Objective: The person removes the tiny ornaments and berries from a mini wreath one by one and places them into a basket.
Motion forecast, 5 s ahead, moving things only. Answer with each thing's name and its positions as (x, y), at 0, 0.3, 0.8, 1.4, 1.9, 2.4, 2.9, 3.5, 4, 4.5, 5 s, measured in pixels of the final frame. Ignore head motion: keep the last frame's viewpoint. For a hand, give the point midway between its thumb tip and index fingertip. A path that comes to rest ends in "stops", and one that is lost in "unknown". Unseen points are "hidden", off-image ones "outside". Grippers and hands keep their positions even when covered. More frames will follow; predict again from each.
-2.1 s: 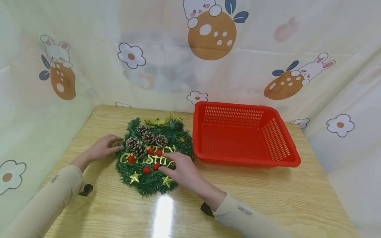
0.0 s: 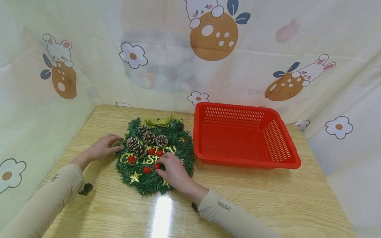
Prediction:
small red berry: (157, 167) (157, 165) (158, 159) (161, 147) (170, 134) (189, 116) (206, 110) (209, 108) (212, 110) (212, 117) (210, 124)
right hand: (163, 165) (163, 164) (164, 158) (166, 147) (175, 135) (193, 118) (210, 111) (215, 110) (217, 110) (218, 117) (216, 123)

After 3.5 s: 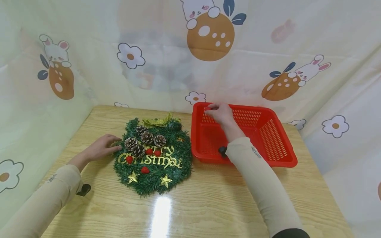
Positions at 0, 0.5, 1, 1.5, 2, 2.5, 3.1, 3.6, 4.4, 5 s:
small red berry: (207, 108) (209, 110) (209, 117) (207, 124) (206, 128) (203, 134) stops
right hand: (213, 110) (215, 110) (215, 117) (213, 122) (212, 126) (213, 126) (212, 120) (204, 109) (175, 119) (167, 135)

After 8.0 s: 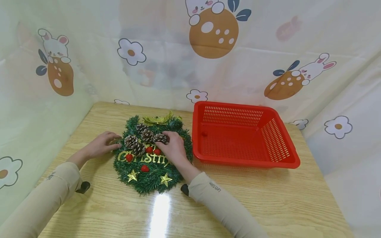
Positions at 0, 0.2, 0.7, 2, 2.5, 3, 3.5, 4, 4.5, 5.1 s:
white-tipped pine cone: (160, 139) (159, 139) (156, 137) (168, 107) (191, 96) (210, 100) (213, 105) (215, 108) (216, 114) (215, 122)
right hand: (167, 136) (166, 137) (163, 135) (174, 108) (196, 97) (215, 101) (218, 107) (220, 109) (221, 115) (220, 124)

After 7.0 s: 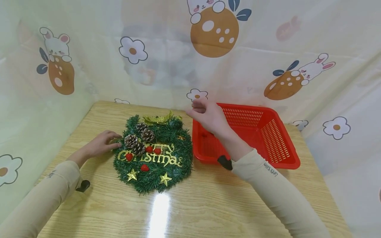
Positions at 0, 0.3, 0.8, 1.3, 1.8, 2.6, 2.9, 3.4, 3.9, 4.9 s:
right hand: (195, 107) (188, 117) (179, 133) (172, 140) (168, 145) (165, 148) stops

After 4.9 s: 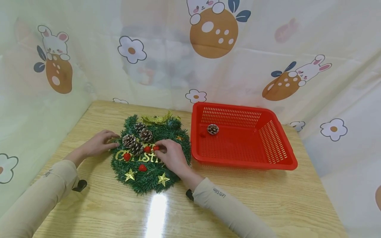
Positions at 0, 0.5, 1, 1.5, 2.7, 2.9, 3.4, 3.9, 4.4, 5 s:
small red berry: (156, 148) (155, 139) (161, 128) (178, 109) (225, 104) (228, 107) (225, 115) (225, 118) hidden hidden
right hand: (162, 147) (161, 138) (168, 128) (184, 110) (230, 105) (233, 108) (230, 115) (229, 118) (228, 116) (224, 112)

